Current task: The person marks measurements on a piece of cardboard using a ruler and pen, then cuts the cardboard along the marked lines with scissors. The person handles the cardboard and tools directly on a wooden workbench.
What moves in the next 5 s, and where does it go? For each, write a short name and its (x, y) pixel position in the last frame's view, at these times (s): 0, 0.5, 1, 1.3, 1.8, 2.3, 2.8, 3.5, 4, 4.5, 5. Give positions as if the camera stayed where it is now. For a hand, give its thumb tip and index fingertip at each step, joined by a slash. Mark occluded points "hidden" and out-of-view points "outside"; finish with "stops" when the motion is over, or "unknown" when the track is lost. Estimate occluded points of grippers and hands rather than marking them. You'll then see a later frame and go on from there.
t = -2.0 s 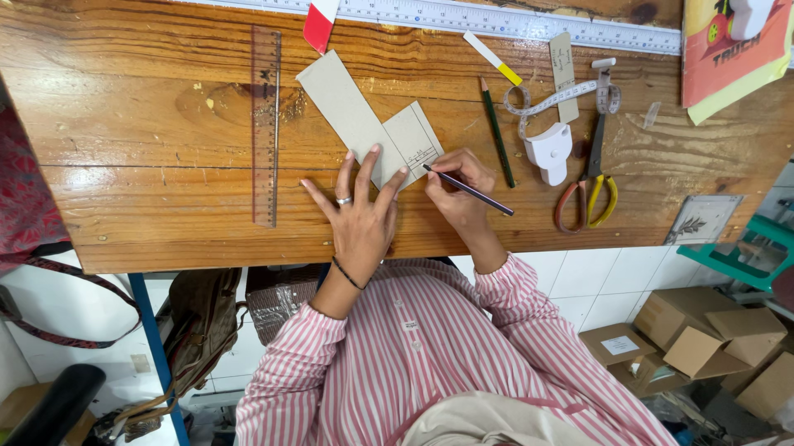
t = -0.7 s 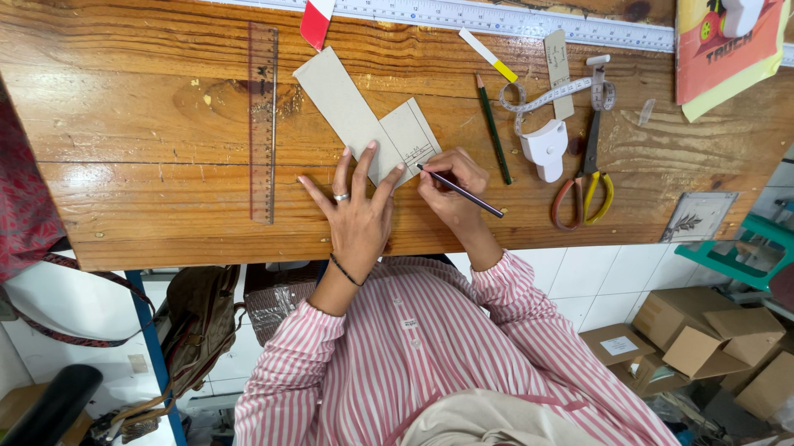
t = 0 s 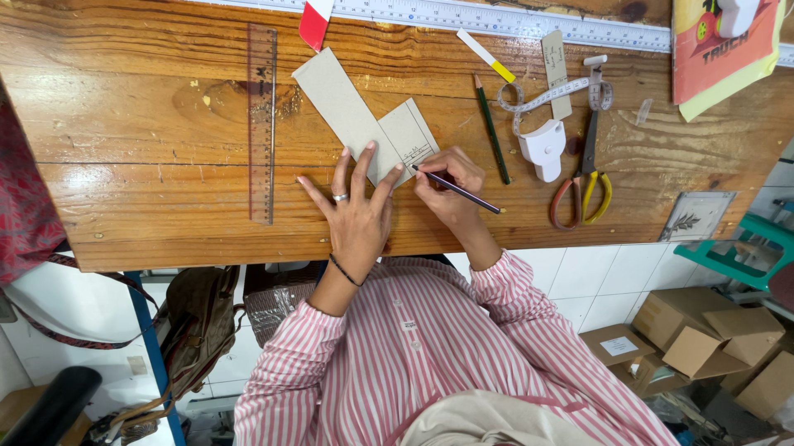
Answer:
dark purple pen: (457, 190) (455, 191) (459, 188) (461, 189) (460, 188) (461, 188) (490, 173) (471, 178) stops
right hand: (416, 172)/(425, 170) (417, 175)/(425, 171) (419, 171)/(426, 168) (421, 169)/(428, 167) (423, 168)/(430, 167) (426, 166)/(432, 164) (442, 159)/(451, 155) (431, 160)/(438, 158) (432, 160)/(439, 160) (435, 160)/(442, 159) (439, 158)/(447, 159)

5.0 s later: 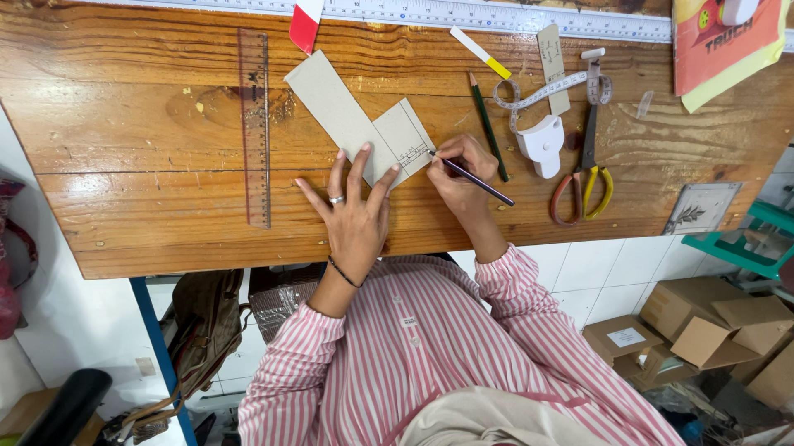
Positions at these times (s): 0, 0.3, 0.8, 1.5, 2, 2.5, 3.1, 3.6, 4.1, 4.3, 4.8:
L-shaped grey cardboard piece: (357, 126) (359, 123) (383, 126) (374, 123) stops
dark purple pen: (471, 177) (488, 176) (454, 159) (438, 173) (435, 173) (439, 171) (442, 171) (444, 172) (446, 168) stops
left hand: (382, 196)/(395, 173) (378, 189)/(396, 169) (340, 162)/(375, 147) (366, 166)/(375, 145) (367, 165)/(374, 145) (368, 165)/(375, 145) (368, 169)/(379, 157) stops
right hand: (434, 158)/(443, 158) (446, 156)/(455, 155) (409, 154)/(415, 151) (394, 166)/(402, 161) (394, 165)/(402, 161) (397, 162)/(405, 159) (401, 160)/(407, 158) (403, 159)/(411, 158) (406, 155)/(412, 154) stops

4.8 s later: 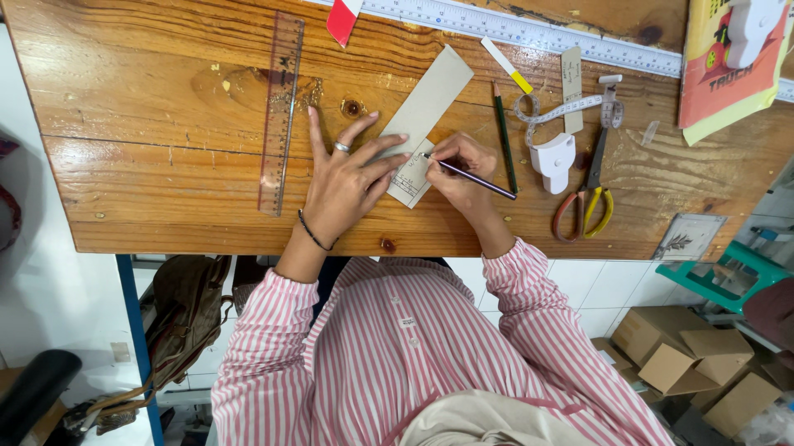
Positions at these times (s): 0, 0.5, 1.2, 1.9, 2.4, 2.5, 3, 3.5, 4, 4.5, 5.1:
dark purple pen: (470, 176) (469, 177) (471, 175) (473, 188) stops
right hand: (428, 159)/(437, 159) (428, 159)/(436, 159) (430, 158)/(438, 159) (431, 177)/(441, 174) (423, 178)/(434, 177) (424, 180)/(435, 177) (422, 180)/(432, 177) (423, 177)/(434, 177) (419, 178)/(431, 176) (421, 176)/(432, 174) (425, 174)/(437, 175)

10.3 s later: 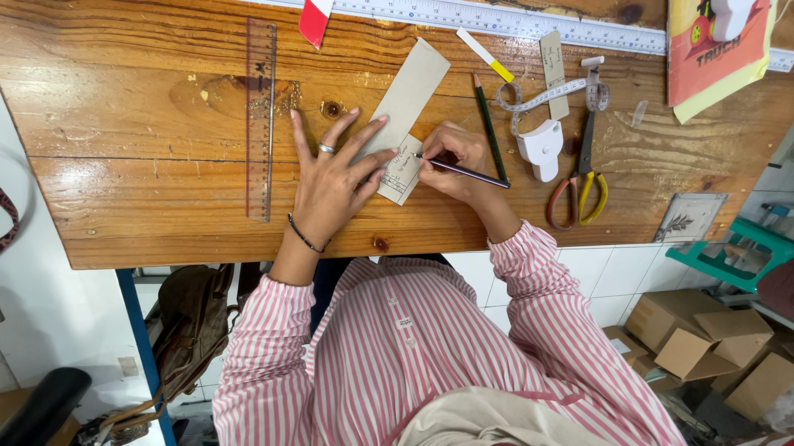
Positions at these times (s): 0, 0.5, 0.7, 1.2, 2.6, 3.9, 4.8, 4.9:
dark purple pen: (463, 170) (464, 167) (465, 167) (464, 166) (453, 185) stops
right hand: (416, 160)/(431, 159) (417, 158)/(432, 156) (419, 159)/(432, 157) (420, 156)/(433, 154) (411, 180)/(422, 177) (417, 179)/(428, 176) stops

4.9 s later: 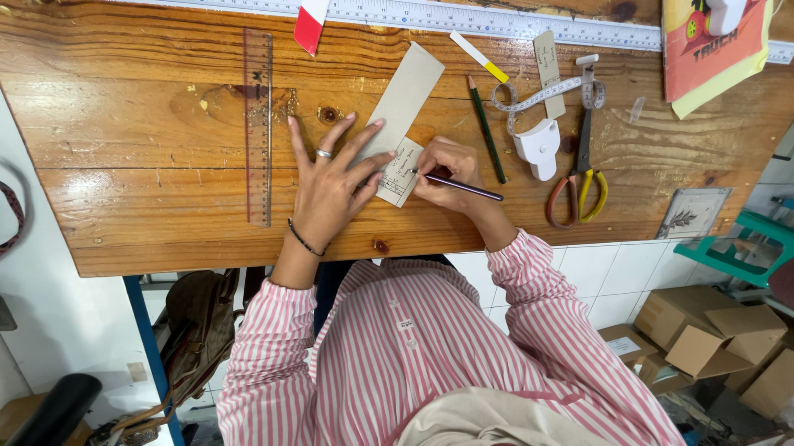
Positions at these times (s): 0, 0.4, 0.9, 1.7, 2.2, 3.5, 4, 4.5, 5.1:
dark purple pen: (458, 185) (458, 183) (461, 180) (461, 175) stops
right hand: (416, 176)/(428, 173) (415, 175)/(428, 172) (418, 171)/(432, 170) (416, 169)/(429, 167) (417, 168)/(431, 166) (421, 162)/(432, 160) stops

